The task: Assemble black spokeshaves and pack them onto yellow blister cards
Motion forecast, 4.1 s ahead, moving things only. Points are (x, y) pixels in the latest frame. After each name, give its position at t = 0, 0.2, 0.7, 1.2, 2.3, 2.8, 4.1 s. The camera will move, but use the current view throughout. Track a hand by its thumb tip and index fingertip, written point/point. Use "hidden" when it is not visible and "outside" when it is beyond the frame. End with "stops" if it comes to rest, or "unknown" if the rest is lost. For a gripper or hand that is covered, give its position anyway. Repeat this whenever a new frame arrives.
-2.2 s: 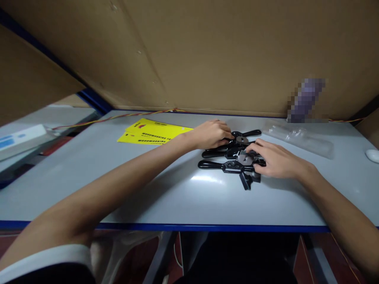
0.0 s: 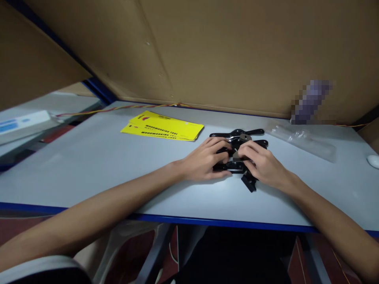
black cap iron: (249, 183) (249, 183) (249, 183) (251, 182) (261, 156) (260, 154) hidden
slotted steel blade: (238, 155) (236, 156) (233, 161) (248, 159) stops
left hand: (231, 175)/(225, 165) (232, 174)/(225, 164) (231, 172)/(233, 157) (231, 173)/(241, 149) (233, 168)/(241, 164) (232, 168)/(241, 163) (231, 168)/(240, 161)
right hand: (246, 157)/(240, 162) (243, 162)/(233, 163) (237, 165)/(229, 161) (251, 187)/(250, 183) (259, 155)/(263, 161) (258, 158)/(261, 158) (254, 151)/(247, 150)

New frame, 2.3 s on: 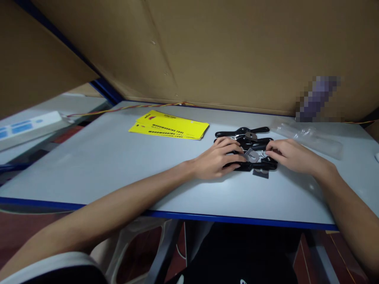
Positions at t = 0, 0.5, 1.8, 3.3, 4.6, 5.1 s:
black spokeshave: (246, 166) (246, 167) (246, 167) (238, 166) (241, 166) (241, 165)
right hand: (265, 152)/(268, 158) (264, 155)/(267, 155) (260, 148)/(253, 147) (242, 166)/(234, 166) (250, 165)/(244, 163) (249, 171)/(239, 169)

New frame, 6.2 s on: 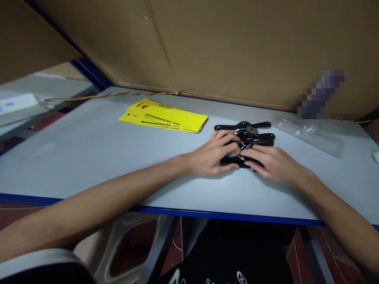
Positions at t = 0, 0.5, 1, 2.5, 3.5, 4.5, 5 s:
black spokeshave: (241, 161) (238, 160) (236, 160) (237, 167) stops
dark steel blade: hidden hidden hidden (262, 171) (262, 162) (259, 140) (242, 140)
left hand: (237, 166)/(237, 156) (237, 166)/(241, 151) (238, 166)/(244, 150) (232, 160)/(242, 168) (226, 137)/(231, 138) (234, 148)/(236, 147) (229, 130)/(228, 135)
right hand: (247, 161)/(238, 156) (241, 158)/(242, 157) (246, 156)/(243, 158) (265, 153)/(267, 151) (263, 166)/(267, 158) (257, 143)/(261, 144) (243, 138)/(244, 138)

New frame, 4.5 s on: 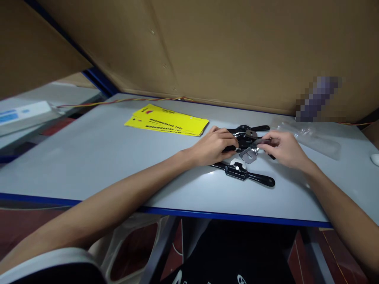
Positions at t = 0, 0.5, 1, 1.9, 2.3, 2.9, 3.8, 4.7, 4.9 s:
black cap iron: (272, 155) (270, 153) (269, 152) (241, 143) (240, 143) (250, 147) (251, 133) (247, 135) (240, 142)
dark steel blade: (258, 143) (242, 143) (246, 143) hidden hidden hidden hidden hidden hidden
left hand: (234, 150)/(236, 150) (229, 133)/(229, 138) (240, 153)/(241, 158) (230, 132)/(227, 143) (230, 137)/(228, 144) (229, 142)/(228, 148) (232, 152)/(239, 153) (230, 148)/(230, 152) (230, 145)/(230, 150)
right hand: (256, 146)/(260, 146) (242, 141)/(243, 141) (268, 155)/(279, 153) (250, 143)/(254, 146) (246, 147)/(251, 148) (245, 150)/(246, 149) (255, 137)/(254, 136) (255, 135)/(254, 136) (248, 140)/(246, 142)

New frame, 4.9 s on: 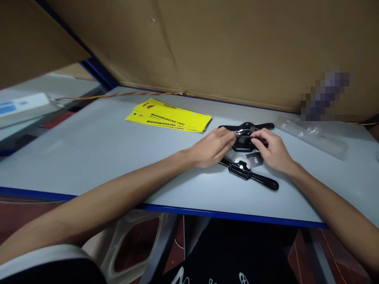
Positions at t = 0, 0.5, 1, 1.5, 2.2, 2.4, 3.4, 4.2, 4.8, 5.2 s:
small silver screw: hidden hidden hidden (248, 141) (245, 144) (246, 144) (240, 140) (240, 141) (245, 146) (245, 146)
left hand: (234, 142)/(233, 148) (234, 136)/(233, 144) (235, 141)/(234, 148) (237, 137)/(235, 141) (242, 143)/(244, 142) (241, 143)/(243, 136) (240, 144)/(241, 139) (242, 149)/(243, 140) stops
right hand: (252, 138)/(250, 140) (248, 138)/(245, 136) (251, 139)/(248, 132) (248, 141)/(249, 143) (248, 142)/(242, 141) (249, 142)/(245, 141) (248, 144)/(238, 142) (245, 142)/(238, 144) (255, 146)/(257, 146) (269, 155)/(267, 160)

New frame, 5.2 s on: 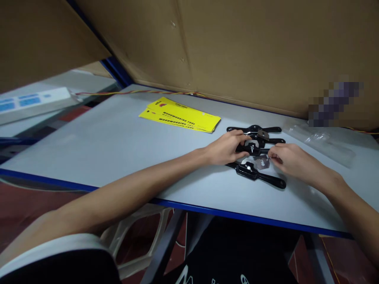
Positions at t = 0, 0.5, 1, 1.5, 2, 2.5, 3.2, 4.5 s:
slotted steel blade: (262, 163) (260, 164) (276, 169) (276, 169) (276, 169) (276, 169) (276, 169) hidden
left hand: (247, 153)/(252, 142) (246, 153)/(251, 142) (246, 155)/(252, 145) (246, 155)/(252, 147) (247, 152)/(250, 150) (248, 156)/(252, 146) stops
right hand: (275, 158)/(272, 163) (262, 160)/(258, 157) (267, 155)/(263, 151) (254, 151)/(256, 153) (255, 152)/(253, 152) (261, 149)/(261, 156) (257, 146)/(259, 152) (258, 149)/(252, 153)

